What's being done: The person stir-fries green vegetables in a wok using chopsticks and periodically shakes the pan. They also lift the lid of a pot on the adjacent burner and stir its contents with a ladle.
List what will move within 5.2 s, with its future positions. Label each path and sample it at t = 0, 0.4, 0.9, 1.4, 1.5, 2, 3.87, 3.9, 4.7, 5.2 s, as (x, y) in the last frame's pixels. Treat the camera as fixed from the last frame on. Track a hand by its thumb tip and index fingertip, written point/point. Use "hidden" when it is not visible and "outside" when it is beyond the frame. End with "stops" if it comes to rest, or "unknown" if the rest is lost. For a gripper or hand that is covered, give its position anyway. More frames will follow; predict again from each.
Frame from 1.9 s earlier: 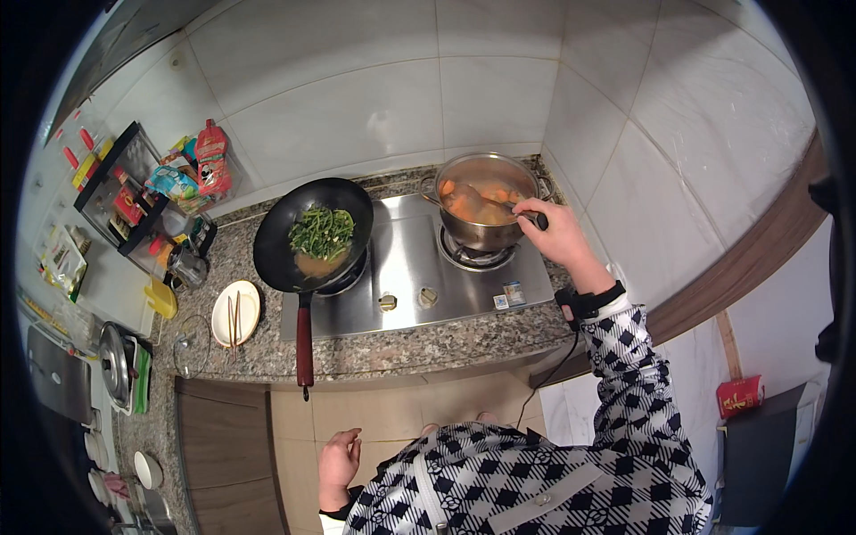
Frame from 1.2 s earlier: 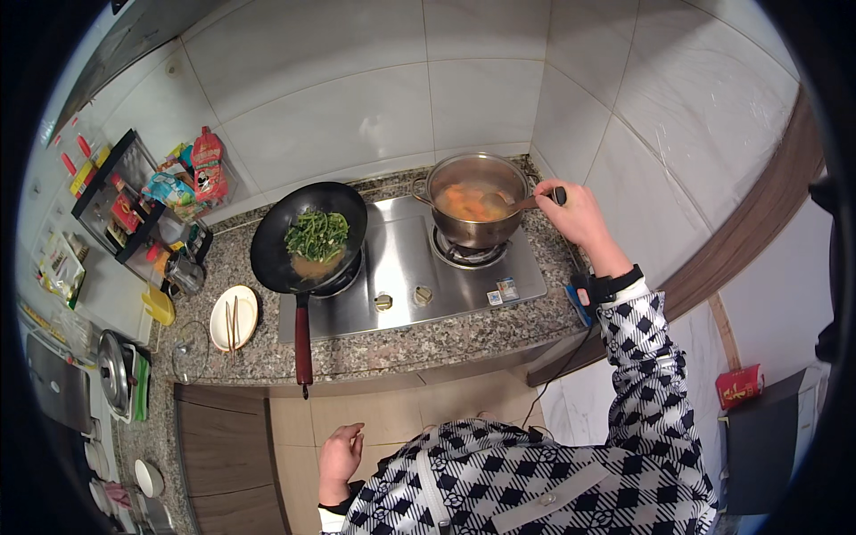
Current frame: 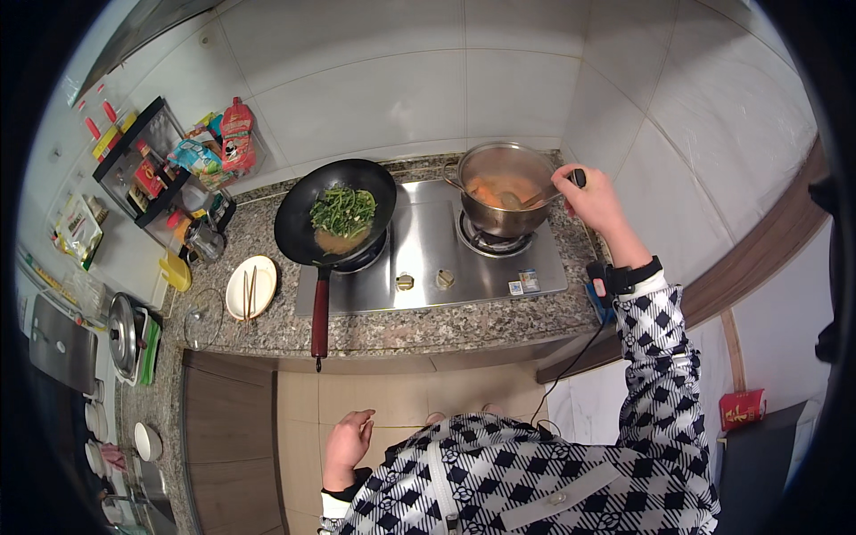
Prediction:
steel ladle with black handle: (538, 197) (519, 195) (549, 204) (541, 206) (542, 202) (541, 201) (534, 183) (532, 184) (556, 203) (528, 206)
black wok with red handle: (336, 217) (336, 217) (336, 217) (335, 217) (332, 223) (322, 239) (336, 217) stops
left hand: (371, 423)/(372, 414) (367, 429)/(368, 420) (335, 393)/(332, 382) (341, 326)/(339, 315) (344, 338)/(342, 322) (327, 363)/(322, 352) (293, 353)/(308, 352) (293, 362)/(307, 361) (331, 379)/(335, 374) (328, 390)/(329, 383)
right hand: (558, 180)/(558, 182) (541, 218)/(539, 209) (568, 224)/(566, 215) (559, 228)/(557, 217) (558, 227)/(556, 216) (556, 222)/(554, 212) (542, 213)/(544, 204) (538, 214)/(540, 205) (574, 229)/(573, 220) (547, 238)/(544, 229)

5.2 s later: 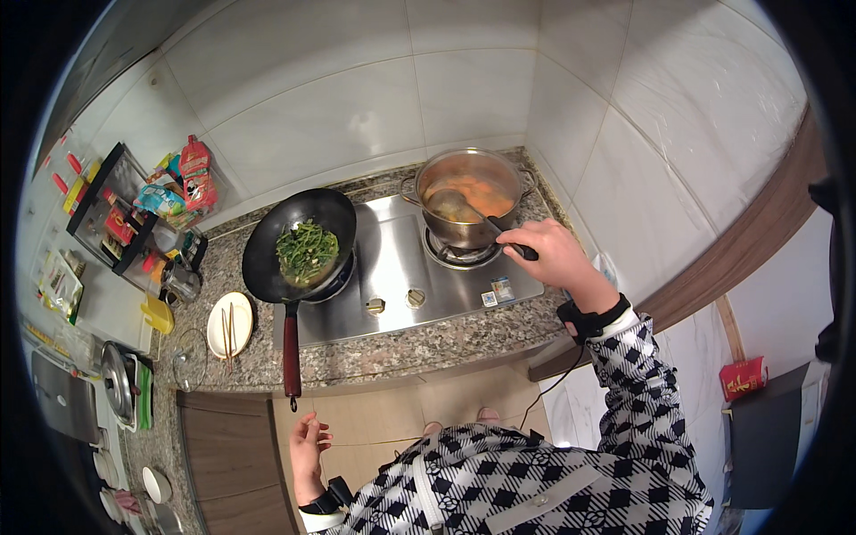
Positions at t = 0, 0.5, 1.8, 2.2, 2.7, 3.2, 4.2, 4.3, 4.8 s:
steel ladle with black handle: (487, 221) (496, 205) (496, 213) (495, 211) (480, 215) (501, 206) (494, 198) (496, 200) (512, 203)
left hand: (315, 421)/(315, 414) (313, 433)/(313, 425) (317, 441)/(316, 434) stops
right hand: (510, 252)/(507, 243) (521, 238)/(518, 229) (526, 226)/(521, 218) (516, 209)/(517, 202) (504, 229)/(501, 221) (528, 207)/(530, 203) (515, 226)/(512, 217) (517, 230)/(513, 221) (527, 195)/(530, 192)

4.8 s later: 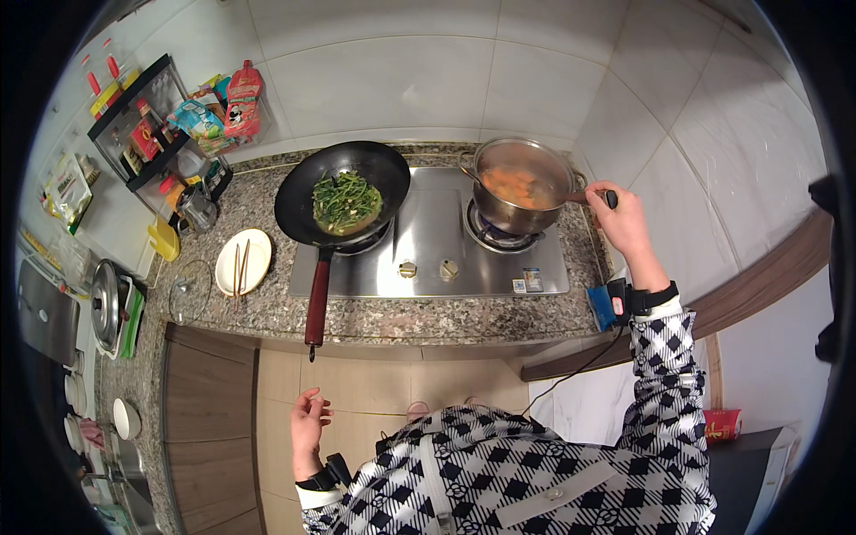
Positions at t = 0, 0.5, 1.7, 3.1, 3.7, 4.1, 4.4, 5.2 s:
steel ladle with black handle: (572, 197) (556, 189) (568, 194) (567, 208) (561, 205) (554, 198) (564, 204) (578, 215)
right hand: (589, 193)/(590, 192) (573, 206)/(573, 198) (581, 211)/(583, 202) (582, 234)/(582, 229) (569, 217)/(571, 210) (562, 206)/(564, 205) (593, 211)/(591, 209) (621, 254)/(617, 249)

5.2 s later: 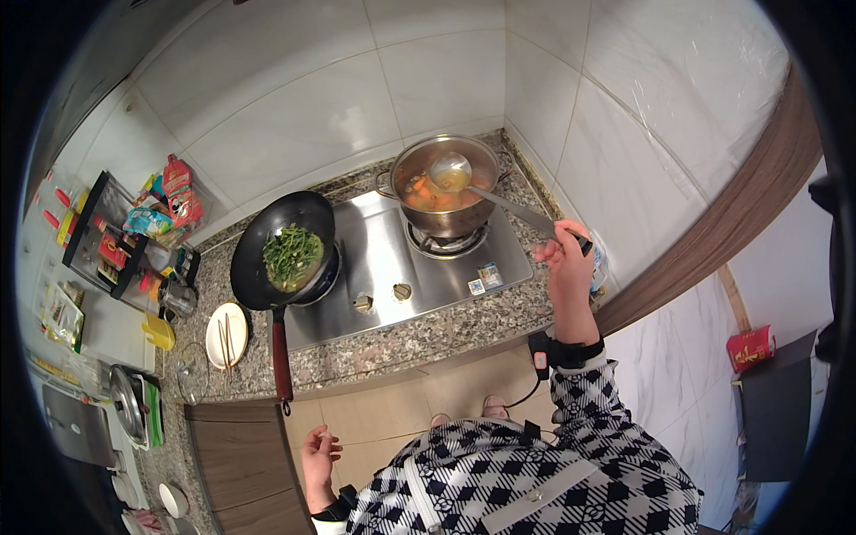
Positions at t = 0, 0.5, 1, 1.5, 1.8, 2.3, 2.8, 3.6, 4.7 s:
steel ladle with black handle: (500, 202) (499, 205) (497, 205) (495, 205) (493, 205) (491, 207) (491, 205) (486, 186) (475, 204)
right hand: (561, 228)/(557, 223) (559, 247)/(556, 237) (558, 255)/(554, 239) (556, 262)/(552, 243) (554, 264)/(550, 244) (553, 266)/(550, 246) (536, 252)/(532, 240) (505, 195)/(506, 190) (525, 234)/(500, 215)

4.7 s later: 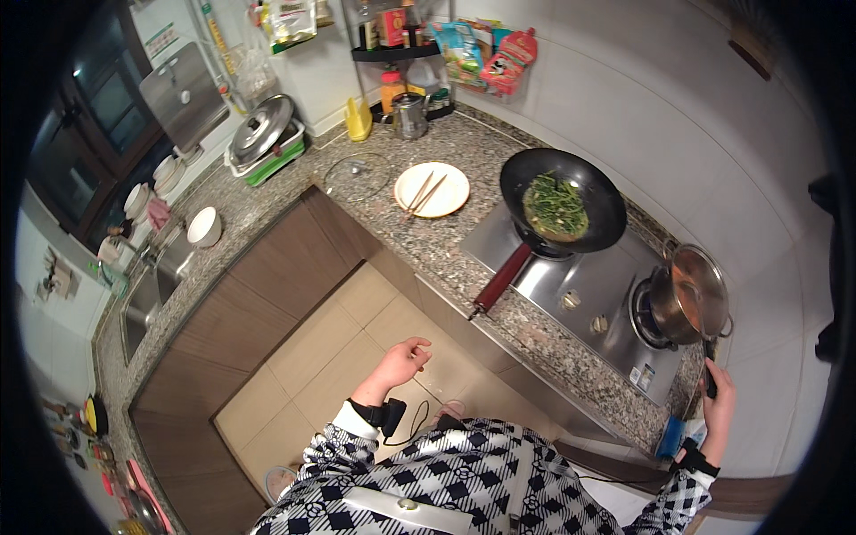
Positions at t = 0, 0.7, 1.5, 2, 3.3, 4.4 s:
glass pot lid: (358, 175) (358, 175) (358, 175) (361, 177) (408, 224) (699, 295)
left hand: (429, 355)/(428, 345) (391, 337)/(394, 328) (347, 214)/(346, 207) (351, 172)/(356, 165) (406, 182)/(399, 164) (708, 270)/(709, 264)
right hand: (705, 384)/(710, 360) (692, 424)/(708, 406) (594, 486)/(592, 491) (495, 470)/(499, 472) (601, 486)/(612, 479) (700, 392)/(711, 379)

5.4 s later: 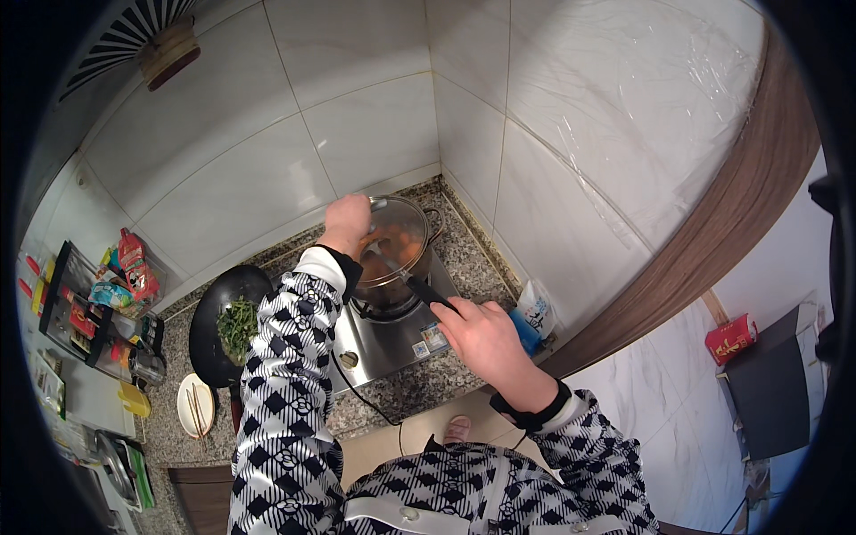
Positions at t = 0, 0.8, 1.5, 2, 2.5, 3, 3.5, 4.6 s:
steel ladle with black handle: (405, 278) (412, 261) (412, 261) (412, 261) (412, 261) (412, 261) (412, 261) hidden
pair of wooden chopsticks: (195, 413) (195, 413) (195, 413) (195, 413) (196, 411) (183, 425) (188, 398) (228, 304)
left hand: (364, 222)/(362, 214) (345, 197)/(327, 171) (270, 534)/(269, 526) outside (210, 426)/(220, 428) (205, 447)/(211, 444) (229, 450)/(240, 447) (246, 438)/(254, 436)
right hand: (445, 327)/(441, 307) (462, 315)/(458, 286) (421, 465)/(417, 453) (301, 416)/(305, 404) (311, 440)/(308, 429) (264, 451)/(241, 433) (219, 420)/(222, 415) (224, 282)/(233, 290)

